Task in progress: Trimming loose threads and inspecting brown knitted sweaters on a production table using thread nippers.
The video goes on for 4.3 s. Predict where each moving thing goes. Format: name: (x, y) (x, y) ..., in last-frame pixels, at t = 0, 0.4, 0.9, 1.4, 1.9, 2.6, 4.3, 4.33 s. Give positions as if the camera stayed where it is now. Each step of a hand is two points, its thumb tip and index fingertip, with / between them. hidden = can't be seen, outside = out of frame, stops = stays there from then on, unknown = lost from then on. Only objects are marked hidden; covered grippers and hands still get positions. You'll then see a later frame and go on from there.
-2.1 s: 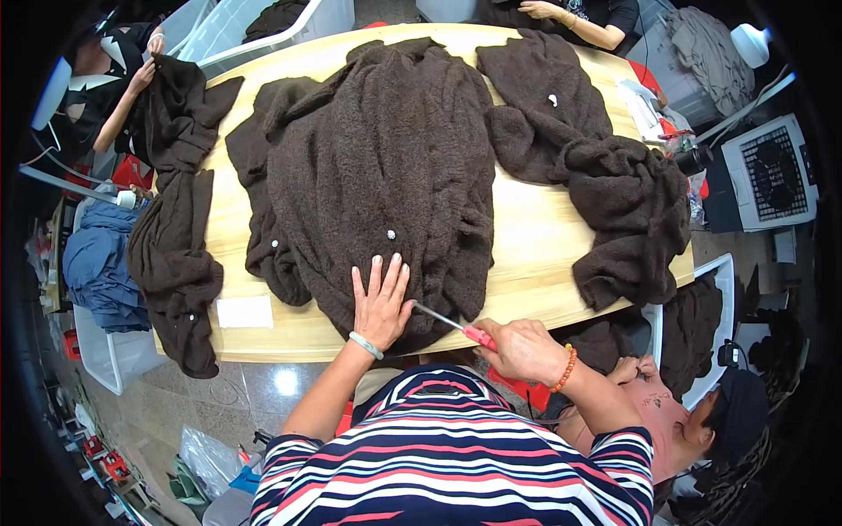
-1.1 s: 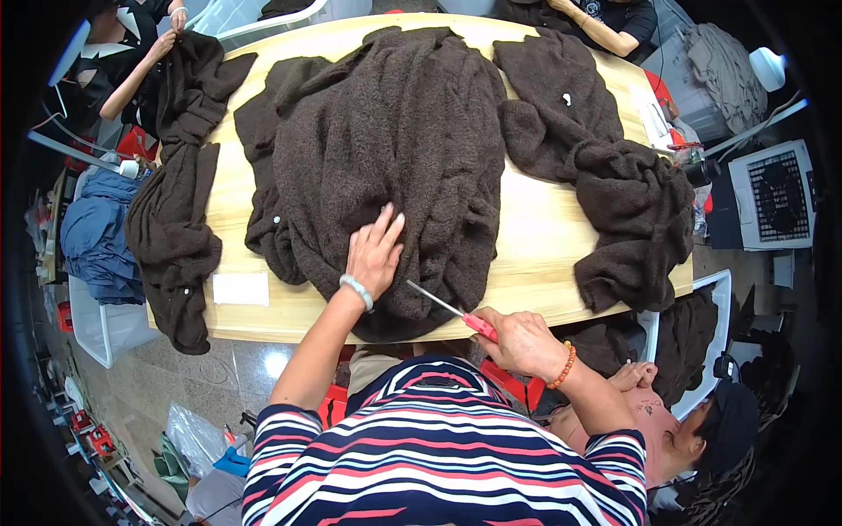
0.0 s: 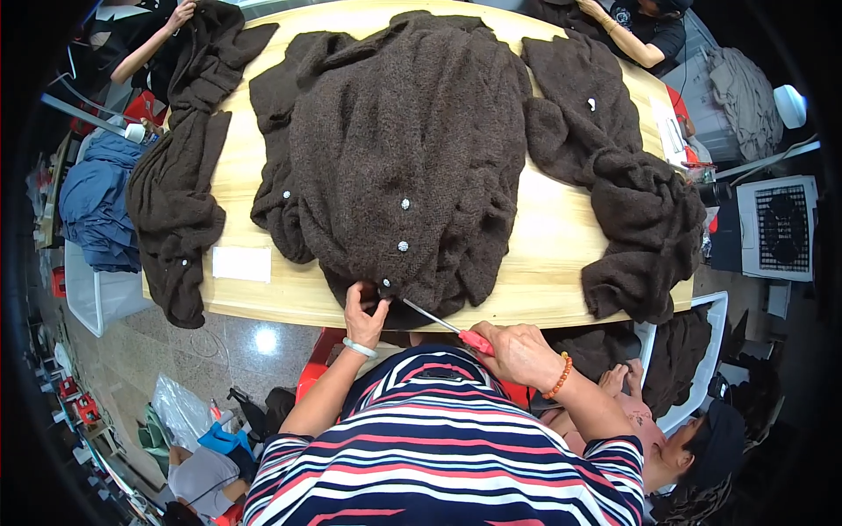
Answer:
red air blow gun with metal nozzle: (472, 339) (471, 338) (475, 338) (486, 325) (510, 303) (513, 290) (329, 70) (334, 77)
brown knitted cardigan: (404, 160) (406, 163) (407, 163) (409, 161) (410, 172) (384, 164) (297, 130) (315, 143)
left hand: (385, 300)/(368, 286) (387, 294)/(380, 284) (386, 303)/(375, 285) (398, 270)/(392, 263) (309, 175)/(305, 167) (352, 251)/(373, 229) (215, 241)/(219, 228) (218, 244)/(222, 232)
right hand: (480, 354)/(483, 334) (479, 353)/(483, 333) (481, 353)/(485, 333) (488, 338)/(493, 325) (506, 316)/(514, 304) (508, 301)/(515, 291) (326, 80)/(343, 77) (329, 89)/(347, 85)

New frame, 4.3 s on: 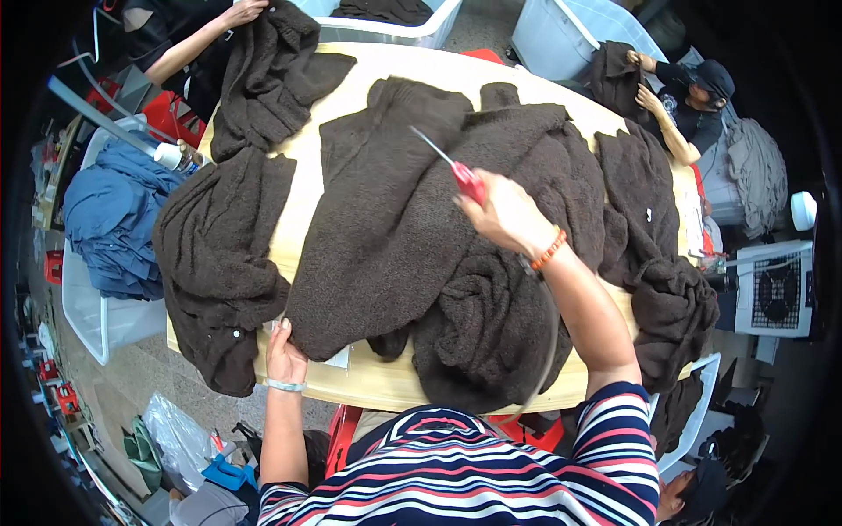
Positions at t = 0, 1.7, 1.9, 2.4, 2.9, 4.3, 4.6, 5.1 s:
red air blow gun with metal nozzle: (466, 179) (616, 234) (615, 248) (528, 209) (396, 177) (519, 162) (646, 214) (645, 272)
brown knitted cardigan: (414, 233) (475, 248) (476, 249) (464, 250) (456, 242) (493, 264) (510, 252) (507, 247)
left hand: (289, 325)/(292, 310) (517, 340)/(525, 317) (363, 267)/(344, 253) (344, 260)/(335, 253) (351, 310)/(344, 300) (522, 382)/(538, 363) (511, 381)/(525, 360) (399, 273)/(397, 262)
right hand: (464, 195)/(476, 190) (594, 243)/(601, 229) (597, 254)/(602, 239) (512, 222)/(521, 197) (409, 188)/(411, 177) (518, 192)/(515, 168) (627, 224)/(630, 208) (633, 281)/(637, 269)

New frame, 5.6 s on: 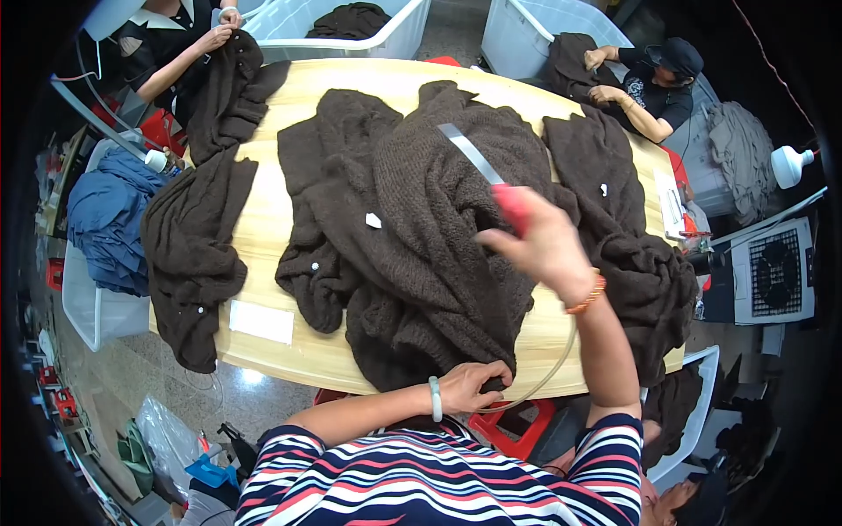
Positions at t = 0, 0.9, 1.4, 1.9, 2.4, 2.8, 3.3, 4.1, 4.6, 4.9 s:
red air blow gun with metal nozzle: (510, 204) (609, 238) (570, 284) (553, 318) (550, 323) (552, 289) (538, 298) (540, 319) (545, 308) (530, 307)
brown knitted cardigan: (447, 237) (480, 242) (520, 244) (486, 233) (493, 238) (489, 240) (485, 238) (502, 251) (491, 247) (493, 242)
left hand: (501, 394)/(507, 376) (461, 390)/(475, 346) (530, 307)/(537, 260) (513, 226)/(507, 216) (498, 232)/(500, 226) (487, 240)/(490, 228) (475, 242)/(479, 226) (492, 249)/(488, 224) (486, 215)/(483, 213) (477, 212)/(477, 210)
right hand: (487, 239)/(502, 198) (587, 244)/(596, 235) (560, 287)/(564, 279) (550, 327)/(555, 317) (549, 335)/(554, 328) (550, 304)/(557, 301) (539, 311)/(545, 305) (534, 334)/(540, 321) (542, 322)/(548, 313) (529, 322)/(534, 307)

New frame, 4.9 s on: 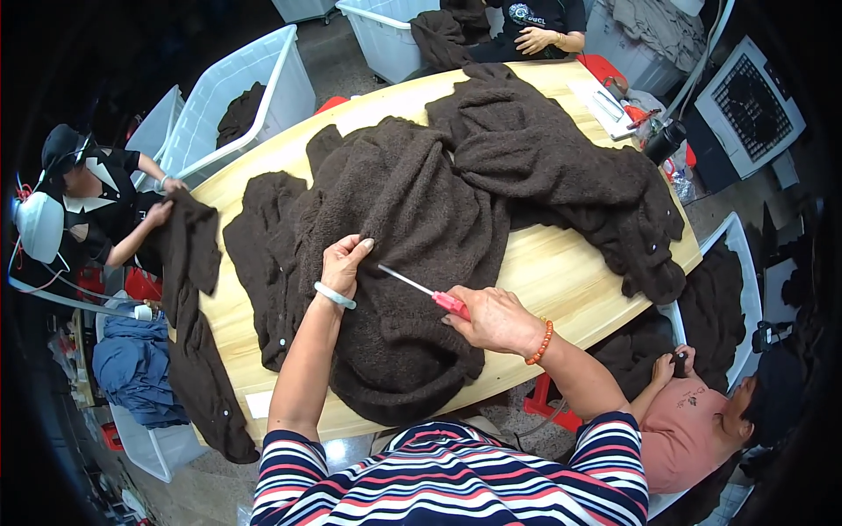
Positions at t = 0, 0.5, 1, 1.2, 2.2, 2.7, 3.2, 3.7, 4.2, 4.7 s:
red air blow gun with metal nozzle: (449, 302) (458, 315) (456, 332) (476, 329) (524, 343) (499, 315) (435, 328) (356, 358) (313, 333) (318, 342)
brown knitted cardigan: (401, 256) (402, 263) (401, 262) (400, 268) (390, 265) (197, 301) (165, 390) (207, 370) stops
left hand: (370, 240)/(370, 237) (379, 266)/(383, 265) (376, 272)/(380, 272) (386, 282)/(387, 280) (375, 386)/(367, 386) unknown
right hand: (452, 318)/(454, 299) (463, 326)/(468, 313) (462, 344)/(469, 330) (477, 343)/(482, 330) (518, 357)/(517, 341) (480, 326)/(479, 308) (419, 337)/(421, 320) (351, 369)/(353, 347) (316, 346)/(326, 338) (319, 350)/(331, 341)

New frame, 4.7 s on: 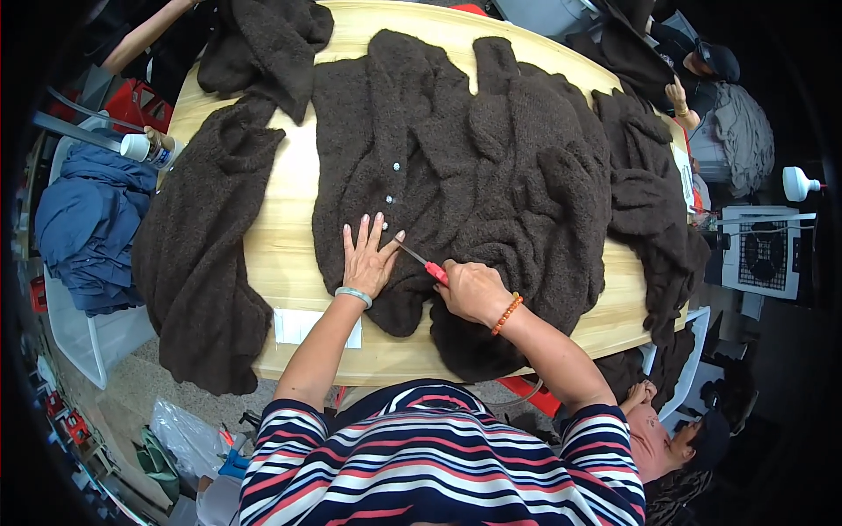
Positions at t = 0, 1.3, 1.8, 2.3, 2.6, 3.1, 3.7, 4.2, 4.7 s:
red air blow gun with metal nozzle: (435, 272) (445, 250) (438, 248) (435, 291) (426, 313) (491, 269) (497, 280) (477, 281) (475, 287)
brown knitted cardigan: (388, 174) (388, 174) (388, 174) (388, 174) (388, 174) (342, 182) (348, 167) (346, 163) (358, 152)
left hand: (394, 253)/(403, 233) (388, 194)/(387, 164) (385, 190)/(386, 161) (372, 260)/(372, 230) (377, 261)/(372, 228) (202, 233)/(194, 224) (378, 264)/(380, 237) (266, 272)/(252, 257) (384, 220)/(393, 168)
right hand: (438, 284)/(452, 276) (444, 264)/(457, 255) (437, 262)/(451, 256) (441, 304)/(452, 293) (434, 322)/(445, 311) (478, 281)/(483, 273) (484, 290)/(490, 280) (465, 294)/(474, 287) (472, 299)/(480, 290)

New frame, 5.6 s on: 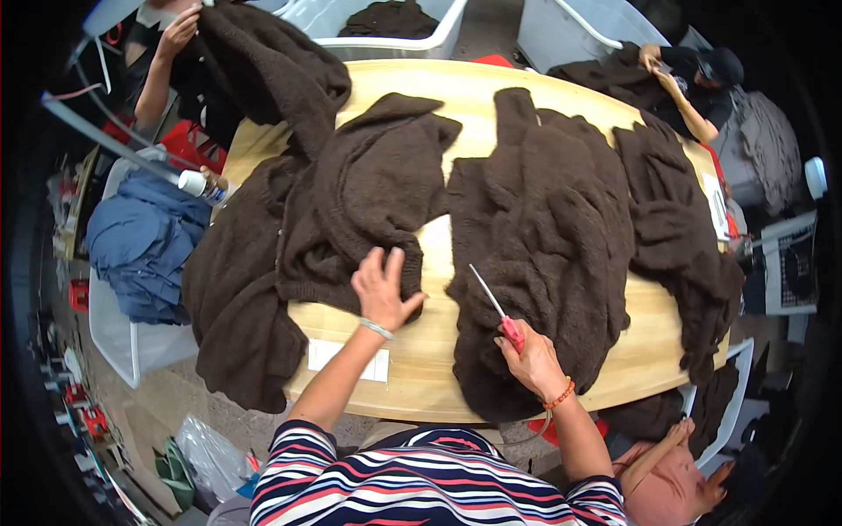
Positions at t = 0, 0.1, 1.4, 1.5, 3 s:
red air blow gun with metal nozzle: (510, 333) (509, 332) (450, 342) (449, 345) (445, 333)
brown knitted cardigan: (366, 197) (362, 202) (362, 232) (362, 231) (362, 218)
left hand: (413, 287)/(385, 247) (428, 300)/(414, 256) (385, 310)/(382, 305) (386, 309)/(383, 304) (379, 292)/(372, 286)
right hand: (499, 341)/(505, 330) (497, 340)/(503, 328) (450, 356)/(453, 342) (450, 357)/(452, 341) (445, 345)/(451, 333)

